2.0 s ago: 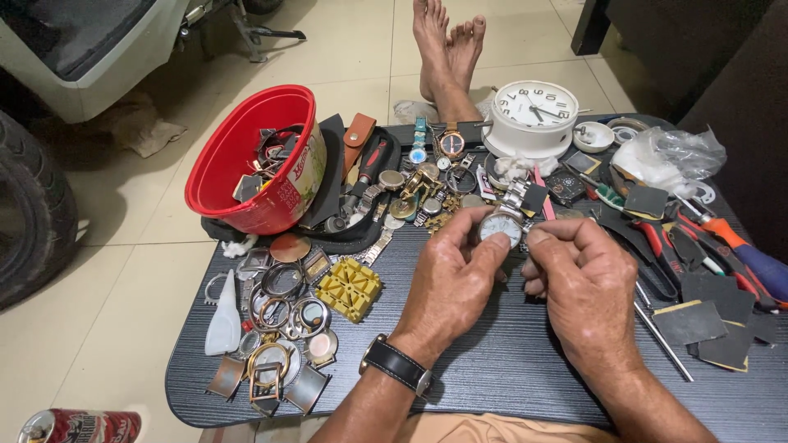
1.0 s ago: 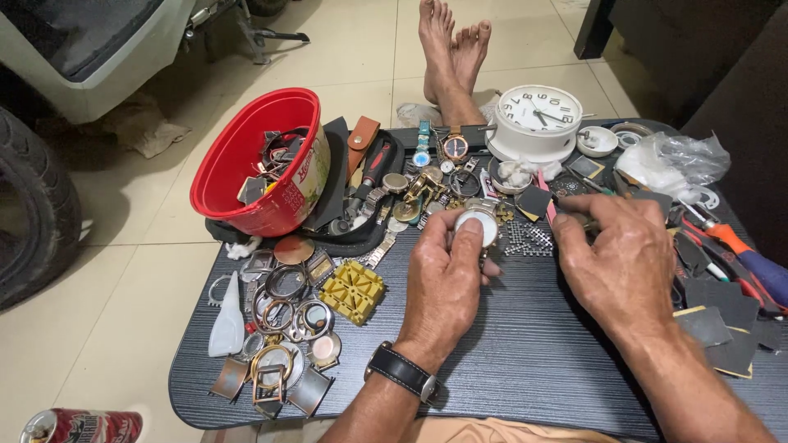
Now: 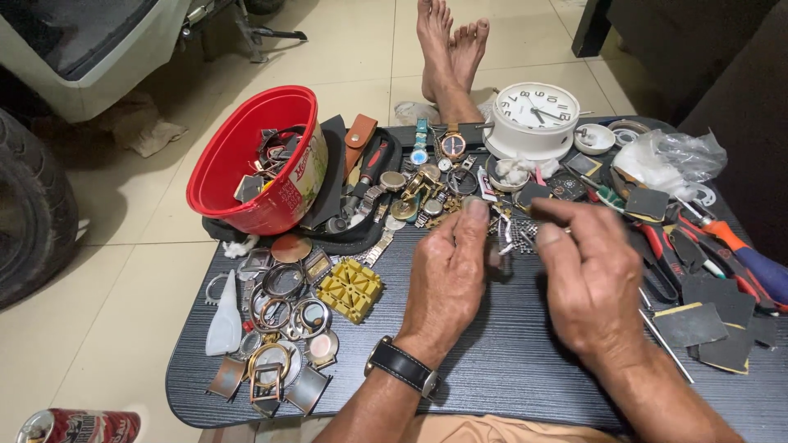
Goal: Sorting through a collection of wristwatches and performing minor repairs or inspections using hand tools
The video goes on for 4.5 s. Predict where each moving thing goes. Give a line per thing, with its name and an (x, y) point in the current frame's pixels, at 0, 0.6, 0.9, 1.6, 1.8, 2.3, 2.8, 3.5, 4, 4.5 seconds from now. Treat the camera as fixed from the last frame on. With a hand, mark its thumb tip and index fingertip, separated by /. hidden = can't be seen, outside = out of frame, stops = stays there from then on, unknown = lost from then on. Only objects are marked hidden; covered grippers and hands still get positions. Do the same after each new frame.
silver wristwatch with white dial: (483, 224) (498, 225) (500, 227) (511, 219) (514, 223) (503, 227) (486, 220) stops
left hand: (479, 206)/(496, 249) (491, 231)/(501, 215) (505, 243)/(506, 211) (533, 236)/(517, 225) (513, 238)/(513, 226) (517, 238)/(505, 229) (497, 239)/(489, 224) stops
right hand: (552, 235)/(538, 205) (510, 245)/(511, 220) (531, 245)/(523, 218) (542, 233)/(532, 212) (544, 233)/(530, 209) (538, 239)/(516, 220) (550, 198)/(563, 183) (557, 198)/(569, 208) (554, 205)/(563, 221) (570, 188)/(577, 200)

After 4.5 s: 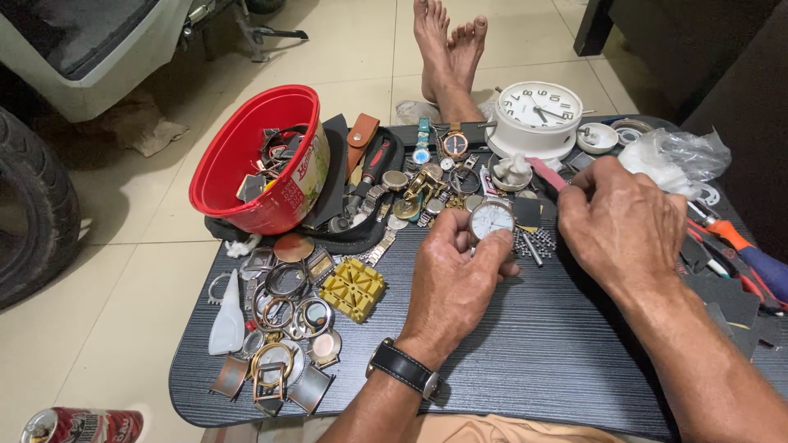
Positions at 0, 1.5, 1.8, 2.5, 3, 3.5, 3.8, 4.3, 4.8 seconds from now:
pink tweezers: (549, 175) (531, 238) (536, 257) (525, 247) (523, 246) (529, 240) (532, 233) (532, 230) (519, 240)
small white cotton wad: (518, 165) (494, 223) (492, 223) (487, 221) (490, 229) (497, 223) (500, 218) (501, 216) (483, 218)
left hand: (503, 242)/(491, 231) (471, 212)/(493, 214) (477, 219)/(485, 210) (472, 220)/(479, 210) (478, 224)/(485, 211) (476, 236)/(482, 209) (494, 250)/(491, 210) (496, 257)/(495, 207) (490, 229)/(481, 205)
right hand: (573, 191)/(580, 202) (551, 261)/(548, 245) (555, 279)/(551, 259) (535, 268)/(529, 239) (533, 273)/(520, 242) (545, 267)/(541, 248) (545, 261)/(540, 242) (542, 259)/(536, 237) (533, 268)/(527, 248)

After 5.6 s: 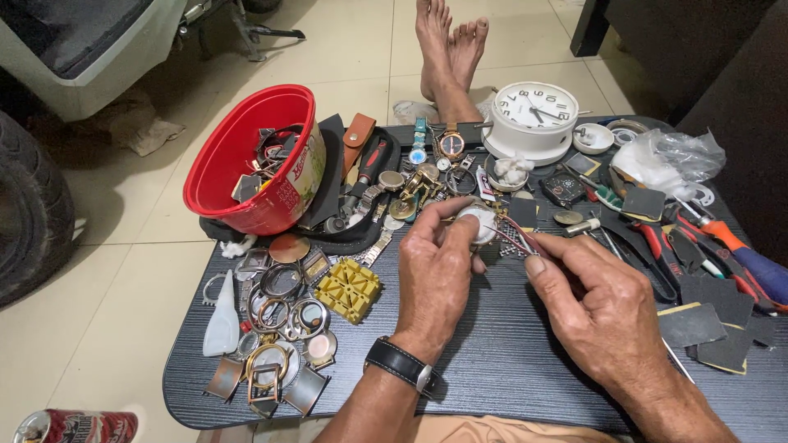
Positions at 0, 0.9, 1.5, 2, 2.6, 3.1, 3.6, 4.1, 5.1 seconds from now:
silver wristwatch with white dial: (478, 225) (489, 222) (487, 214) (486, 214) (495, 222) (480, 205) (476, 199) (489, 205) (477, 201)
pink tweezers: (517, 239) (509, 242) (528, 230) (525, 229) (514, 239) (506, 227) (510, 211) (513, 208) (517, 216)
small white cotton wad: (481, 223) (488, 219) (503, 211) (501, 209) (492, 217) (482, 205) (484, 190) (488, 185) (490, 199)
left hand: (470, 225)/(478, 204) (488, 251)/(483, 200) (492, 241)/(480, 198) (489, 241)/(478, 196) (494, 247)/(490, 201) (481, 232)/(471, 185) (475, 221)/(457, 181) (486, 226)/(475, 183) (479, 225)/(467, 185)
right hand: (536, 268)/(529, 240) (527, 269)/(518, 244) (545, 257)/(541, 243) (538, 258)/(531, 237) (526, 267)/(521, 244) (519, 253)/(513, 232) (517, 231)/(512, 217) (519, 224)/(512, 212) (529, 236)/(524, 224)

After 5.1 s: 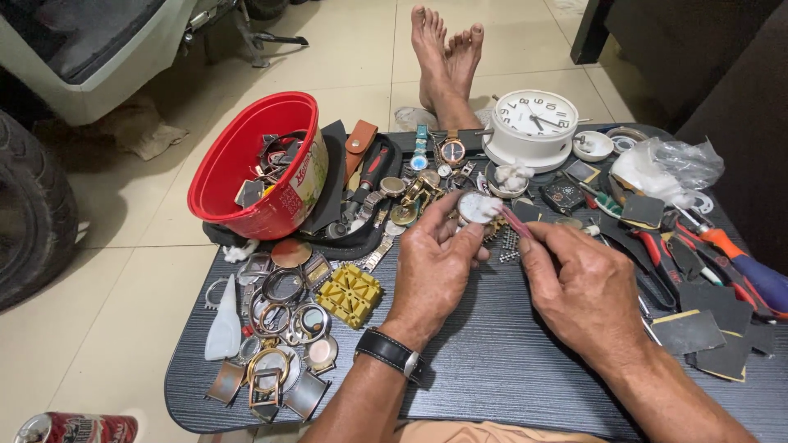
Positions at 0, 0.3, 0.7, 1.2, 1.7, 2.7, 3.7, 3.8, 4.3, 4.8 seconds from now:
silver wristwatch with white dial: (477, 208) (489, 214) (476, 209) (474, 206) (475, 205) (485, 210) (494, 220) (485, 213) (477, 217) (476, 214)
pink tweezers: (516, 224) (502, 232) (511, 228) (505, 229) (515, 224) (520, 219) (516, 221) (509, 225) (500, 232) (501, 234)
left hand: (478, 232)/(466, 192) (485, 242)/(478, 198) (479, 232)/(465, 196) (476, 231)/(464, 192) (479, 228)/(463, 190) (485, 238)/(471, 191) (489, 243)/(482, 199) (484, 238)/(471, 194) (470, 215)/(469, 206) (471, 215)/(467, 201)
right hand: (528, 244)/(524, 232) (514, 254)/(509, 237) (525, 251)/(520, 238) (521, 255)/(515, 237) (529, 247)/(526, 234) (531, 241)/(530, 229) (523, 244)/(519, 228) (520, 247)/(516, 233) (514, 256)/(513, 235) (516, 259)/(510, 238)

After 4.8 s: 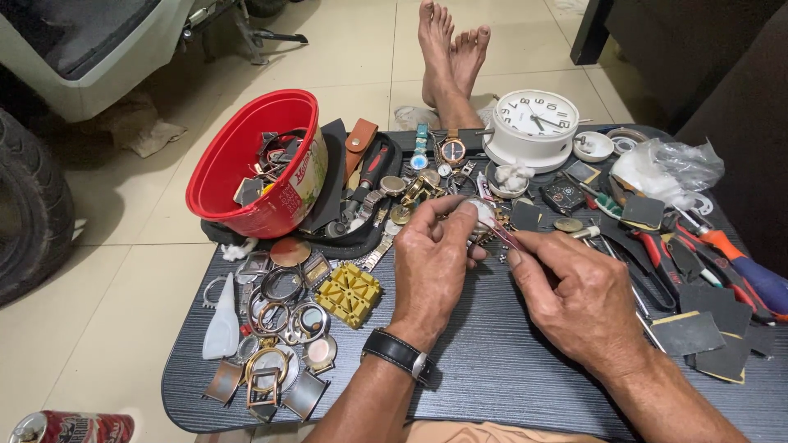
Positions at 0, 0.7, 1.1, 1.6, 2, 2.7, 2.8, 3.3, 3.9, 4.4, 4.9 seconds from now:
pink tweezers: (502, 235) (512, 228) (513, 227) (502, 235) (502, 237) (509, 234) (506, 235) (505, 233) (517, 227) (509, 231) (510, 230)
left hand: (472, 215)/(468, 201) (475, 229)/(459, 193) (485, 240)/(472, 200) (473, 214)/(475, 199) (463, 212)/(470, 200) (471, 230)/(463, 195) (476, 231)/(468, 193) (478, 236)/(466, 190) (478, 235)/(467, 189) (474, 231)/(457, 187) (483, 238)/(471, 199)
right hand: (517, 260)/(511, 238) (525, 251)/(519, 234) (523, 249)/(518, 230) (515, 260)/(508, 237) (516, 265)/(512, 241) (526, 256)/(516, 238) (521, 260)/(518, 240) (519, 257)/(514, 239) (532, 251)/(528, 236) (526, 254)/(522, 236) (522, 251)/(517, 235)

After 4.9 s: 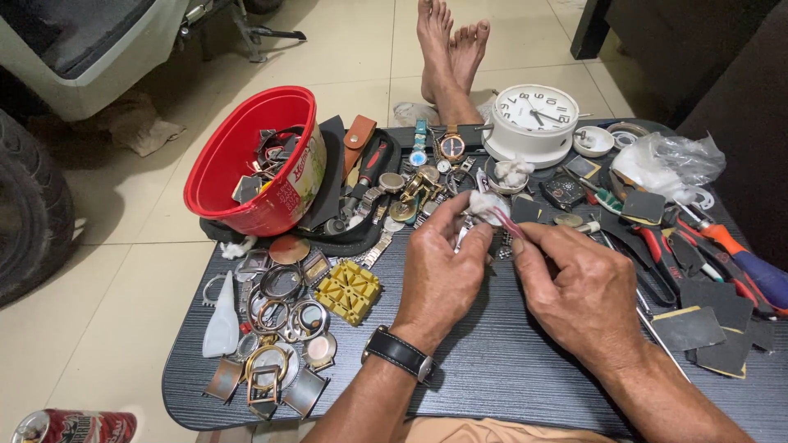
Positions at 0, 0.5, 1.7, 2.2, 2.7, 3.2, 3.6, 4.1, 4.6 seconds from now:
silver wristwatch with white dial: (490, 210) (482, 203) (475, 212) (478, 209) (483, 219) (468, 203) (465, 204) (470, 211) (458, 212)
left hand: (483, 234)/(470, 195) (477, 230)/(465, 189) (472, 210)/(489, 228) (476, 207)/(482, 236) (478, 227)/(493, 246) (452, 214)/(455, 187) (474, 201)/(465, 195) (470, 205)/(483, 214) (447, 203)/(455, 188)

